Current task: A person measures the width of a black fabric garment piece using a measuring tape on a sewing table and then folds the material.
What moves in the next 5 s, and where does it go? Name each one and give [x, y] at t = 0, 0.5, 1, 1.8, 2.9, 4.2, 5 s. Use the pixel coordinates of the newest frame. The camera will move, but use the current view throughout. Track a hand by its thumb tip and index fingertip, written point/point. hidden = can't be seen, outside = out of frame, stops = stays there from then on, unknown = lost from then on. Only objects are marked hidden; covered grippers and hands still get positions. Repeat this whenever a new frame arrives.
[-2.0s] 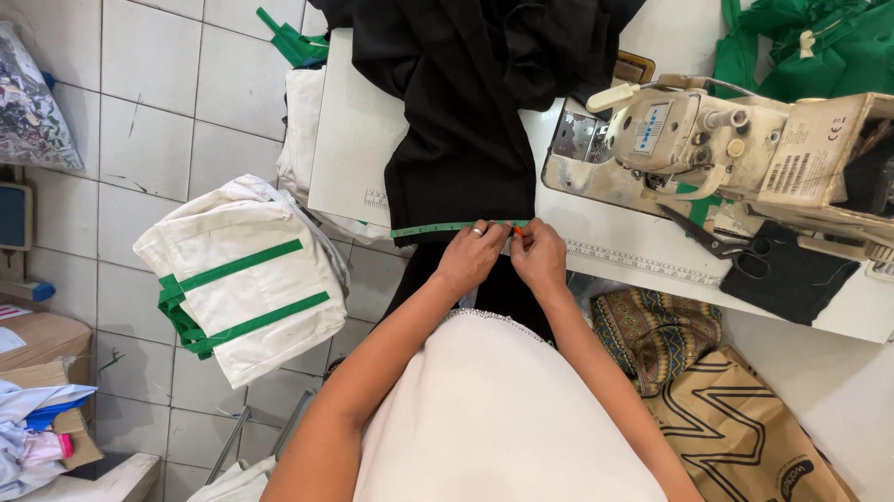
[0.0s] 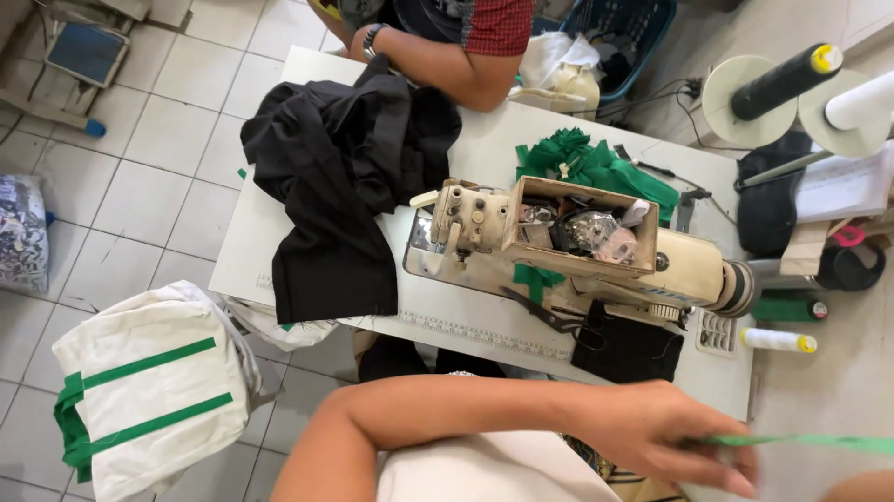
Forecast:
black trousers: [342, 174] [342, 174] [342, 174] [347, 188] [336, 136] [354, 176] [362, 218]
green measuring tape: [789, 441] outside outside hidden hidden hidden hidden
left hand: [718, 470]/[746, 448] [193, 300]/[208, 292] outside [362, 223]/[360, 203] [257, 67]/[271, 72] [346, 249]/[340, 258] [294, 253]/[271, 241]

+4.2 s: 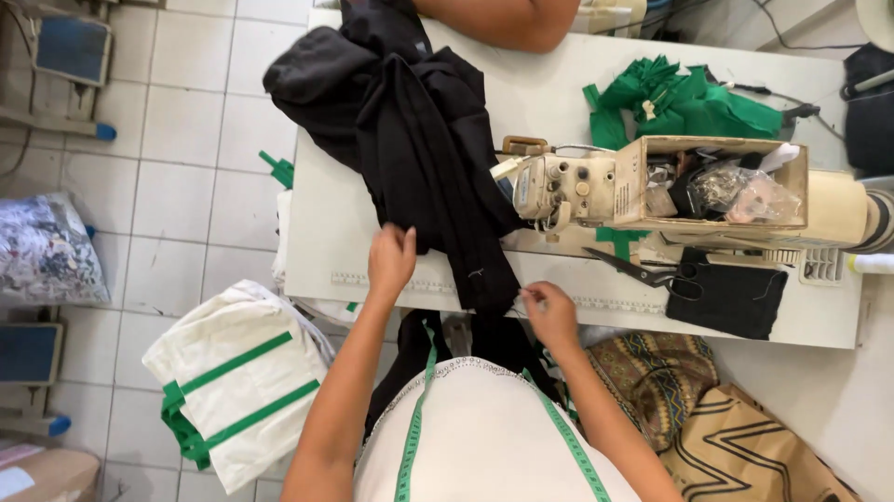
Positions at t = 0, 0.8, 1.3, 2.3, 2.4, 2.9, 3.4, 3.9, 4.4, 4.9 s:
black trousers: [412, 146] [422, 190] [426, 197] [428, 175] [427, 177] [419, 198] [407, 189] [407, 195] [410, 195] [425, 187]
left hand: [418, 228]/[410, 238] [361, 238]/[336, 229] [383, 289]/[378, 287] [466, 268]/[460, 262] [473, 263]/[474, 249] [361, 262]/[364, 241] [386, 321]/[381, 326] [409, 334]/[416, 332] [420, 338]/[423, 319] [476, 322]/[481, 313]
right hand: [519, 290]/[522, 288] [511, 276]/[514, 272] [513, 275]/[516, 277] [496, 274]/[500, 284] [503, 259]/[494, 284] [496, 262]/[489, 255] [579, 276]/[575, 271] [565, 286]/[562, 275] [490, 347]/[484, 324] [508, 336]/[505, 339]

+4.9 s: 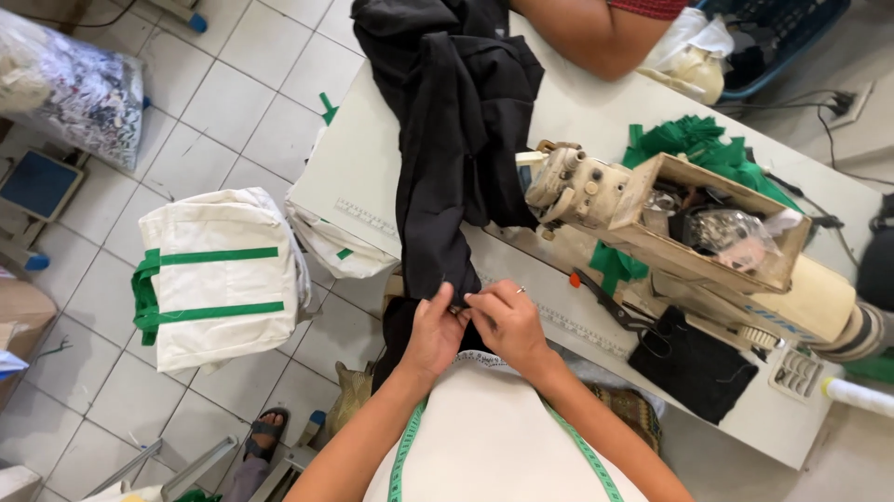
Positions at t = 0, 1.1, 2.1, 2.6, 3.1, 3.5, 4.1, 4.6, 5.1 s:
black trousers: [454, 139] [472, 145] [465, 135] [473, 129] [468, 131] [471, 137] [470, 135] [463, 135] [464, 141]
large black scissors: [622, 315] [622, 315] [622, 315] [633, 304] [647, 344] [716, 375] [747, 370] [741, 368] [753, 369]
left hand: [450, 286]/[459, 281] [518, 332]/[520, 310] [524, 326]/[530, 335] [518, 295]/[528, 302] [526, 284]/[529, 276] [555, 310]/[564, 304] [564, 323]/[563, 322] [563, 331]/[560, 331] [563, 335]/[564, 338]
right hand: [474, 302]/[470, 303] [532, 325]/[520, 343] [557, 331]/[541, 343] [599, 290]/[605, 277] [616, 317]/[609, 319] [601, 340]/[622, 337] [611, 344]/[625, 340] [611, 352]/[620, 346] [620, 353]/[624, 347]

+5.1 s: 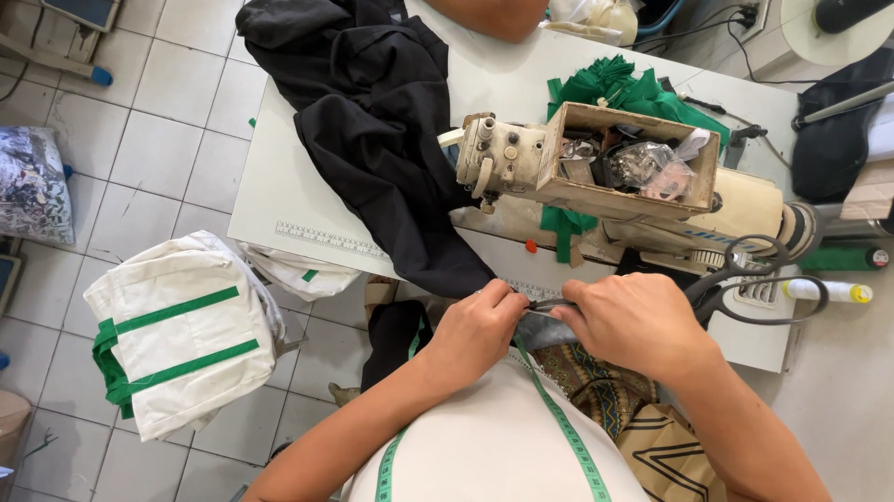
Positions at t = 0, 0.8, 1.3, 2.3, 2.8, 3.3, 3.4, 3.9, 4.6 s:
large black scissors: [691, 293] [679, 297] [686, 287] [664, 263] [682, 266] [563, 296] [546, 293] [590, 286] [715, 274]
left hand: [516, 305]/[518, 308] [496, 292]/[500, 289] [509, 299]/[509, 297] [510, 308]/[509, 307] [497, 301]/[499, 304] [488, 293]/[490, 294] [488, 306]/[488, 312] [467, 283]/[476, 286] [511, 280]/[511, 289]
right hand: [569, 309]/[575, 302] [547, 304]/[560, 297] [553, 307]/[562, 295] [552, 308]/[554, 300] [564, 298]/[559, 297] [510, 305]/[507, 318] [505, 315]/[508, 319] [564, 290]/[535, 290] [543, 298]/[588, 285]

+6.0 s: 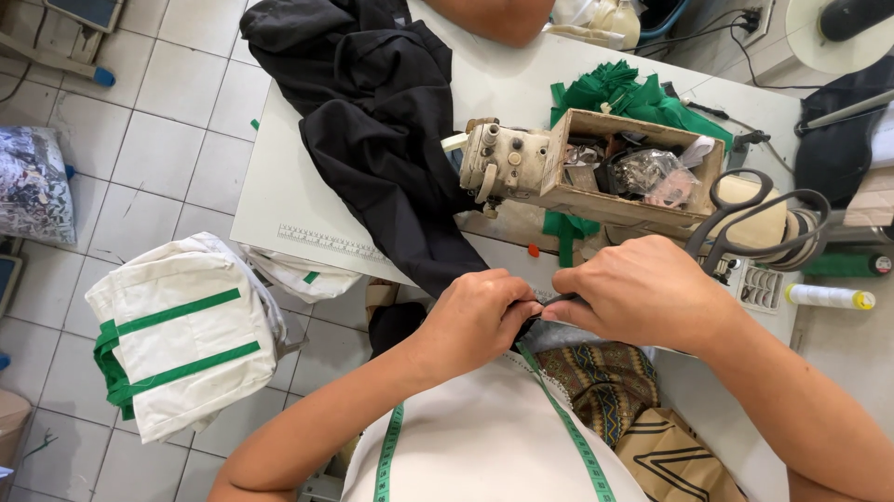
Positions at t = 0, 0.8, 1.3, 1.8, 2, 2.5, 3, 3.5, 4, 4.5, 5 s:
black trousers: [374, 139] [369, 133] [371, 141] [347, 147] [341, 139] [298, 157] [340, 192] [356, 171] [331, 158] [355, 147] [313, 151]
large black scissors: [691, 251] [611, 282] [580, 270] stops
left hand: [529, 303]/[528, 305] [475, 280]/[474, 274] [467, 305]/[472, 302] [424, 308]/[431, 311] [407, 299]/[414, 301] [389, 351]/[359, 376] [158, 294]/[206, 298] [125, 254]/[145, 264] [354, 298]/[354, 278] [363, 319]/[357, 312] [325, 290]/[318, 299]
right hand: [550, 305]/[556, 292] [555, 262]/[542, 255] [485, 311]/[486, 296] [451, 316]/[483, 315] [439, 303]/[458, 307] [394, 342]/[442, 351] [606, 264]/[598, 264] [597, 239]/[583, 267] [420, 283]/[427, 307] [411, 318]/[420, 322] [369, 277]/[376, 273]

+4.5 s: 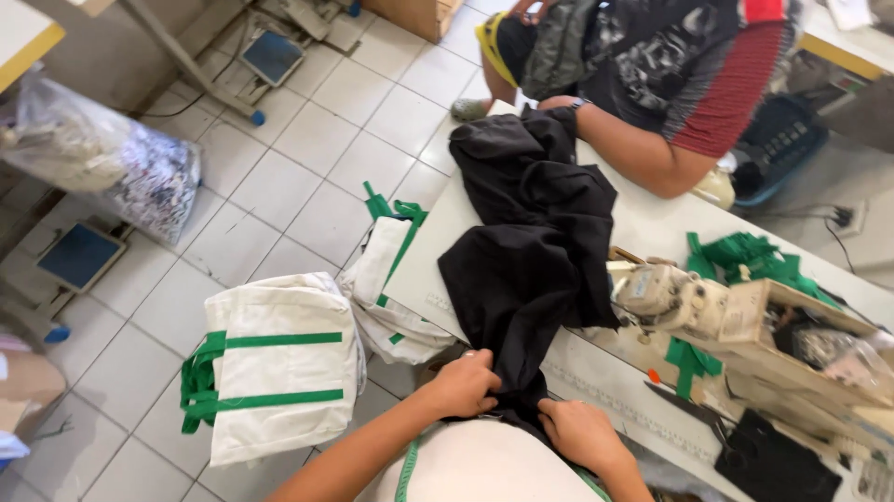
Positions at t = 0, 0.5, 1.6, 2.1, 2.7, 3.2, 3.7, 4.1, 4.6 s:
left hand: [500, 406]/[492, 397] [509, 376]/[496, 381] [509, 395]/[489, 397] [441, 343]/[449, 349] [507, 404]/[504, 378] [515, 389]/[513, 391] [515, 411]/[508, 411] [510, 409]/[507, 408] [507, 379]/[503, 380]
right hand: [544, 418]/[551, 424] [529, 370]/[532, 367] [540, 403]/[533, 413] [606, 373]/[597, 374] [562, 429]/[565, 447] [523, 375]/[519, 385] [524, 325]/[519, 323] [534, 327]/[528, 326] [514, 356]/[497, 370]

